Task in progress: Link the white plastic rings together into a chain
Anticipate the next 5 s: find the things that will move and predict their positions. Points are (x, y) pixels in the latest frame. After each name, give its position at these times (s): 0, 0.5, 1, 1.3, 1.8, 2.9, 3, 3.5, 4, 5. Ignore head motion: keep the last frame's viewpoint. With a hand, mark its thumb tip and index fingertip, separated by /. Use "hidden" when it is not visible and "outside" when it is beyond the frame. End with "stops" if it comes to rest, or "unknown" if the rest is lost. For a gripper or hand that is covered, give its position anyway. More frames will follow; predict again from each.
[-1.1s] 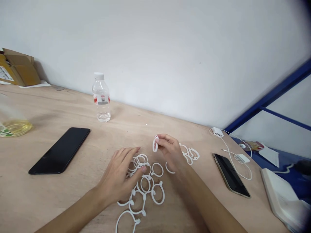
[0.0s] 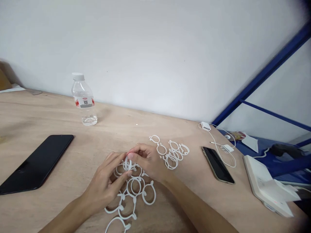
white plastic ring: (155, 139) (155, 139) (154, 141) (140, 147) (125, 160) (125, 165) (127, 162) hidden hidden hidden
white plastic ring: (162, 150) (162, 150) (162, 150) (162, 150) (162, 150) (162, 150) (162, 150) (161, 149) (132, 163) (122, 163)
left hand: (129, 168)/(133, 154) (128, 167)/(131, 154) (129, 169)/(136, 155) (126, 163)/(129, 150) (125, 163)/(129, 167) (128, 168)/(130, 160) (127, 165)/(129, 162) (128, 165)/(129, 168) (132, 170)/(130, 154) (124, 164)/(126, 169)
right hand: (127, 154)/(127, 156) (135, 146)/(131, 148) (152, 141)/(149, 140) (139, 139)/(133, 144) (125, 150)/(118, 153) (124, 156)/(124, 165) (128, 150)/(127, 158) (160, 142)/(157, 141) (129, 149)/(128, 154) (125, 158)/(129, 151)

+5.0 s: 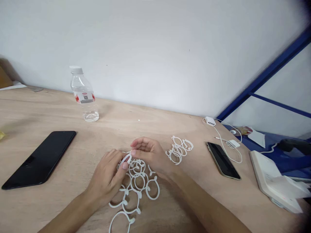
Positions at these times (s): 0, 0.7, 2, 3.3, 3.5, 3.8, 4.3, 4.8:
white plastic ring: (177, 140) hidden (131, 162) hidden hidden hidden hidden hidden
white plastic ring: (165, 159) (165, 159) (152, 161) (147, 158) stops
white plastic ring: hidden (175, 159) hidden (161, 157) (145, 156) (137, 160) (131, 162) hidden
left hand: (127, 160)/(129, 165) (133, 169)/(136, 155) (133, 165)/(133, 160) (134, 166)/(139, 157) (138, 173)/(137, 155) (134, 166)/(135, 154) (130, 165)/(136, 158) (133, 168)/(139, 156)
right hand: (127, 154)/(132, 147) (169, 133)/(168, 127) (134, 150)/(132, 155) (164, 152)/(159, 152) (148, 152)/(147, 152) (135, 154)/(138, 155) (132, 156)/(133, 157) (167, 150)/(163, 149)

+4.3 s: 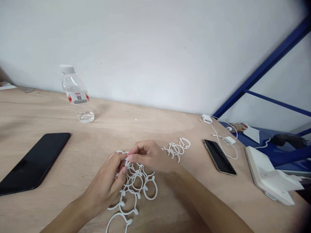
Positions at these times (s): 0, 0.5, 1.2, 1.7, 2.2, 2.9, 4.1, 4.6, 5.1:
white plastic ring: (168, 153) (167, 154) (121, 159) (117, 168) hidden hidden hidden hidden hidden
white plastic ring: hidden hidden hidden (174, 159) (175, 158) (118, 154) hidden hidden hidden
white plastic ring: hidden hidden hidden (173, 149) (173, 149) (173, 149) (172, 146) (141, 147) (123, 160)
left hand: (127, 166)/(132, 158) (129, 168)/(136, 156) (122, 161)/(129, 152) (124, 166)/(127, 172) (129, 170)/(134, 157) (125, 159)/(126, 149) (131, 168)/(134, 150) (128, 164)/(130, 150) (122, 160)/(122, 168)
right hand: (128, 156)/(129, 158) (164, 149)/(160, 148) (130, 154)/(126, 151) (123, 162)/(127, 165) (171, 160)/(175, 162) (125, 161)/(122, 167) (175, 149)/(174, 150) (146, 158)/(147, 157) (129, 161)/(130, 154)

